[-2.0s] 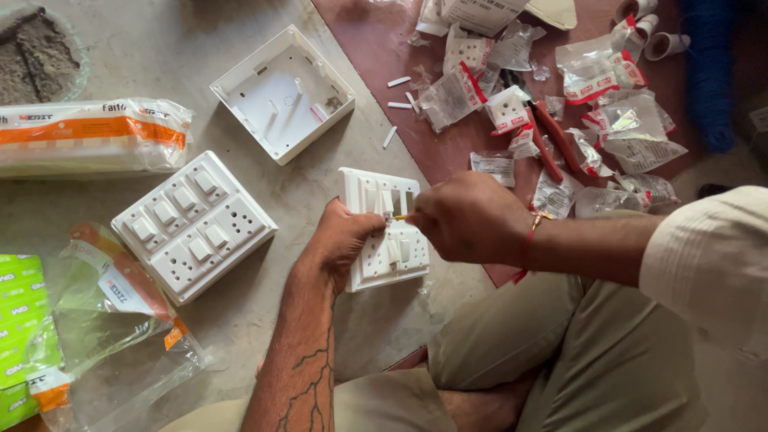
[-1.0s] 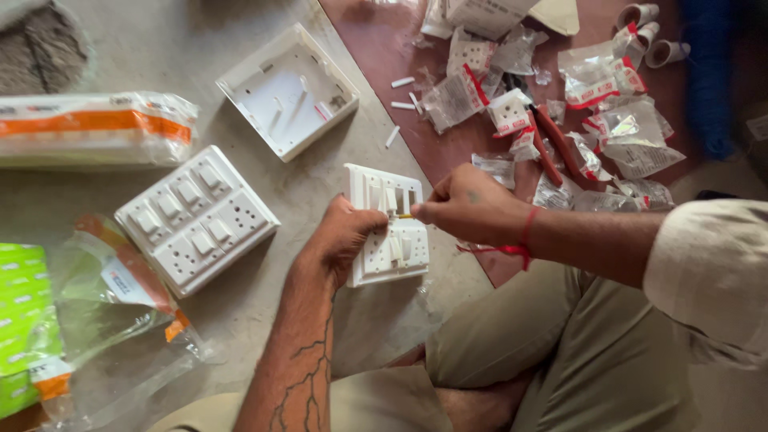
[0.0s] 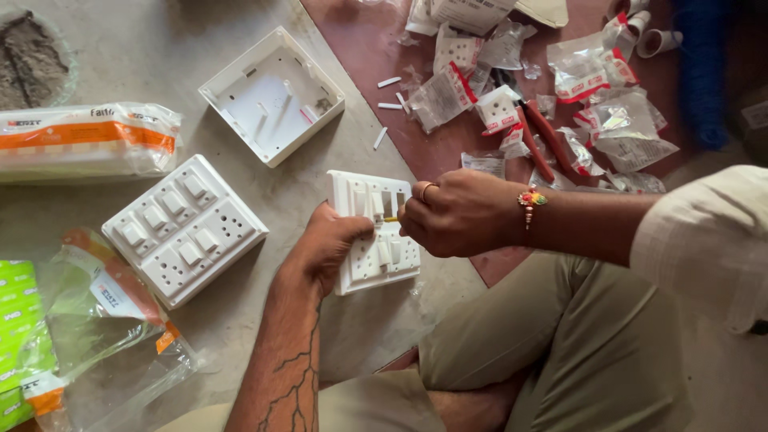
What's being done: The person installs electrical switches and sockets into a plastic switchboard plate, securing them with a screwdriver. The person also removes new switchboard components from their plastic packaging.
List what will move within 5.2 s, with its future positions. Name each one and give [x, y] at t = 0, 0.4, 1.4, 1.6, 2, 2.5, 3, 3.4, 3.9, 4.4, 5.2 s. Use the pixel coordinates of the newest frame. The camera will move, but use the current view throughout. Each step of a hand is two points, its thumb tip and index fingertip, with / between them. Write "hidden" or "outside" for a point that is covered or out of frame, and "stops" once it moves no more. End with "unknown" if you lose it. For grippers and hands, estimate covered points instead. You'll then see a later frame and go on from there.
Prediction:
small yellow screwdriver: [397, 218] [395, 219] [399, 218] [398, 217] [402, 216] [424, 186] [420, 186] [418, 182] [393, 183] [398, 183] [392, 179]
left hand: [371, 229]/[381, 212] [369, 231]/[377, 217] [368, 227]/[374, 212] [371, 228]/[380, 212] [370, 223]/[379, 208] [359, 189]/[367, 192] [365, 187]/[367, 189] [375, 205]/[370, 192] [375, 205]/[369, 193] [377, 210]/[368, 194] [363, 196]/[358, 184]
right hand: [411, 231]/[421, 213] [402, 217]/[426, 233] [409, 240]/[416, 221] [425, 228]/[430, 211] [402, 217]/[414, 219] [420, 199]/[419, 180] [416, 197]/[413, 180] [413, 194]/[412, 179] [414, 192]/[404, 180] [401, 191]/[417, 186] [397, 199]/[389, 180]

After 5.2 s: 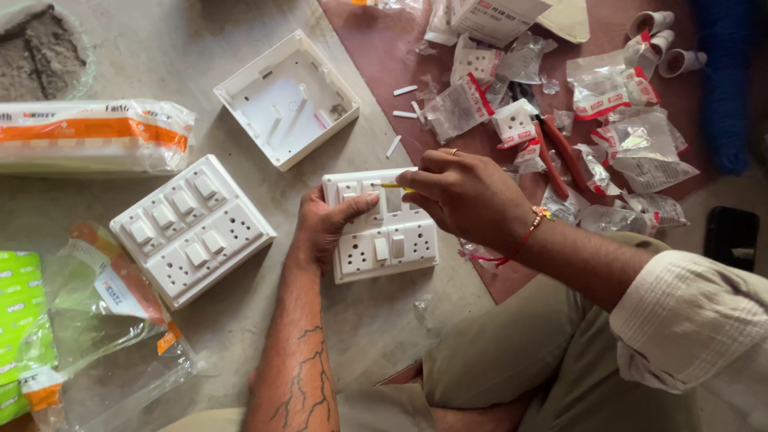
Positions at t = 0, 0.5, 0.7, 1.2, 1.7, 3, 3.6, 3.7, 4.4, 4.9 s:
small yellow screwdriver: [403, 186] [383, 192] [390, 183] [396, 187] [392, 177] [384, 184] [374, 179] [376, 179] [387, 175] [462, 172]
left hand: [372, 201]/[367, 189] [375, 200]/[372, 192] [375, 198]/[373, 192] [379, 197]/[377, 191] [380, 194]/[379, 188] [384, 197]/[380, 190] [377, 194]/[375, 189] [378, 192]/[374, 188] [372, 195]/[370, 188] [334, 183]/[347, 182]
right hand: [407, 206]/[399, 187] [406, 218]/[404, 209] [436, 199]/[441, 192] [424, 195]/[414, 183] [397, 189]/[392, 173] [427, 169]/[420, 160] [404, 175]/[399, 169] [405, 173]/[410, 165] [389, 180]/[405, 180] [443, 198]/[456, 189]

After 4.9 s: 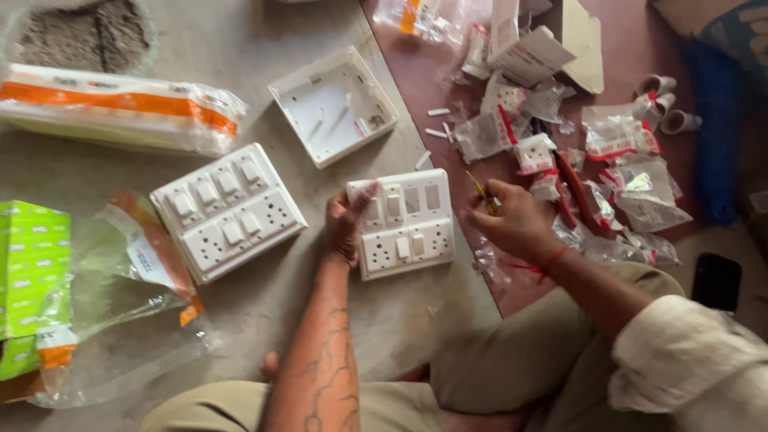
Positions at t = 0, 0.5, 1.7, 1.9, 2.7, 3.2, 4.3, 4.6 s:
white switchboard plate with two empty slots: [402, 223] [395, 222] [400, 215] [400, 215] [409, 217] [423, 220] [416, 225] [412, 216]
small yellow screwdriver: [485, 193] [452, 196] [459, 180] [461, 202] [441, 236] [425, 237] [419, 238] [453, 247]
left hand: [373, 185]/[381, 188] [359, 188]/[363, 185] [382, 217]/[378, 195] [381, 218]/[377, 192] [404, 225]/[398, 198] [415, 231]/[413, 216] [405, 238]/[402, 216] [402, 230]/[392, 205]
right hand: [466, 214]/[477, 209] [433, 208]/[431, 195] [451, 189]/[452, 177] [454, 213]/[447, 189] [439, 244]/[455, 256] [431, 236]/[423, 254] [430, 271]/[436, 261] [455, 261]/[454, 251]

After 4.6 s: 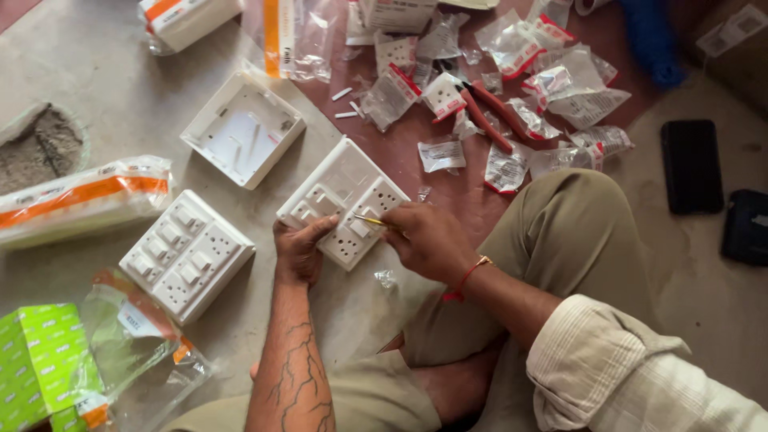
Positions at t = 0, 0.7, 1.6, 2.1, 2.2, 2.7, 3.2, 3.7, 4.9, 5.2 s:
small yellow screwdriver: [378, 222] [361, 193] [328, 213] [338, 208] [338, 208] [335, 209] [337, 205] [330, 209] [310, 193] [310, 190]
left hand: [335, 219]/[322, 198] [330, 213]/[324, 190] [318, 210]/[321, 195] [305, 198]/[314, 189] [305, 196]/[313, 190] [304, 198]/[308, 190] [305, 198]/[311, 190] [304, 198]/[307, 191] [287, 197]/[303, 198] [293, 198]/[304, 206]
right hand: [383, 235]/[382, 225] [347, 217]/[359, 187] [332, 216]/[340, 187] [330, 209]/[343, 195] [330, 209]/[343, 195] [336, 213]/[342, 195] [331, 211]/[344, 200] [328, 214]/[342, 187] [302, 200]/[335, 197] [300, 196]/[333, 197]

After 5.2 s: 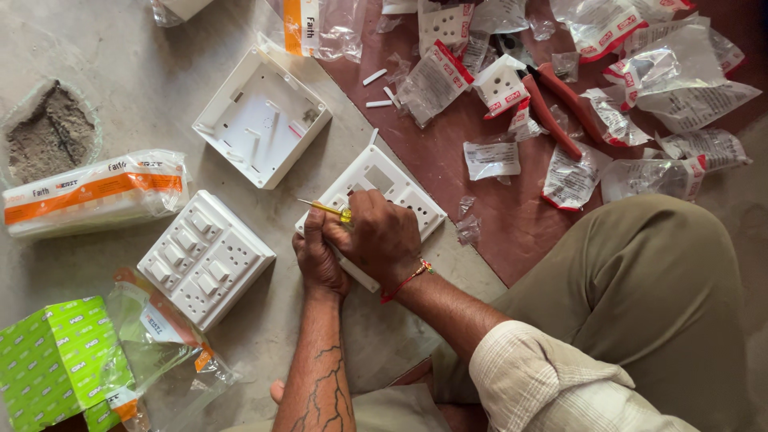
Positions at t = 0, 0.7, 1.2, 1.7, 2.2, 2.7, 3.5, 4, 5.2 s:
small yellow screwdriver: [330, 210] [367, 208] [347, 219] [329, 219] [345, 218] [361, 218] [335, 216] hidden [351, 231]
left hand: [313, 212]/[326, 218] [324, 214]/[332, 205] [330, 214]/[333, 205] [337, 209]/[341, 202] [342, 209]/[345, 201] [333, 214]/[340, 203] [335, 210]/[340, 202] [343, 208]/[348, 200] [330, 214]/[337, 199]
right hand: [319, 219]/[357, 216] [353, 214]/[358, 193] [337, 228]/[340, 212] [340, 228]/[352, 224] [333, 227]/[339, 228] [360, 235]/[367, 217] [339, 219]/[362, 219] [330, 243]/[341, 244] [343, 236]/[361, 214]

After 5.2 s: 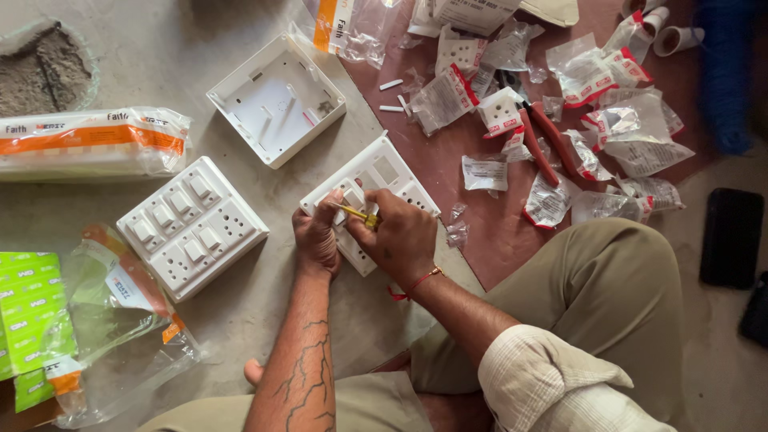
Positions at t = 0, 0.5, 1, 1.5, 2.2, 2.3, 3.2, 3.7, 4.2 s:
small yellow screwdriver: [356, 214] [355, 212] [355, 210] [357, 213] [358, 212] [365, 211] [357, 209] [362, 199] [357, 187]
left hand: [336, 197]/[342, 185] [338, 194]/[342, 184] [339, 190]/[339, 187] [336, 192]/[347, 180] [339, 189]/[347, 180] [338, 189]/[346, 179] [343, 186]/[349, 177] [320, 180]/[345, 174] [331, 186]/[341, 190]
right hand: [349, 217]/[368, 199] [349, 216]/[371, 201] [350, 213]/[373, 201] [353, 215]/[373, 197] [356, 214]/[373, 197] [359, 215]/[372, 192] [358, 214]/[373, 188] [355, 200]/[371, 180] [345, 192]/[382, 199]

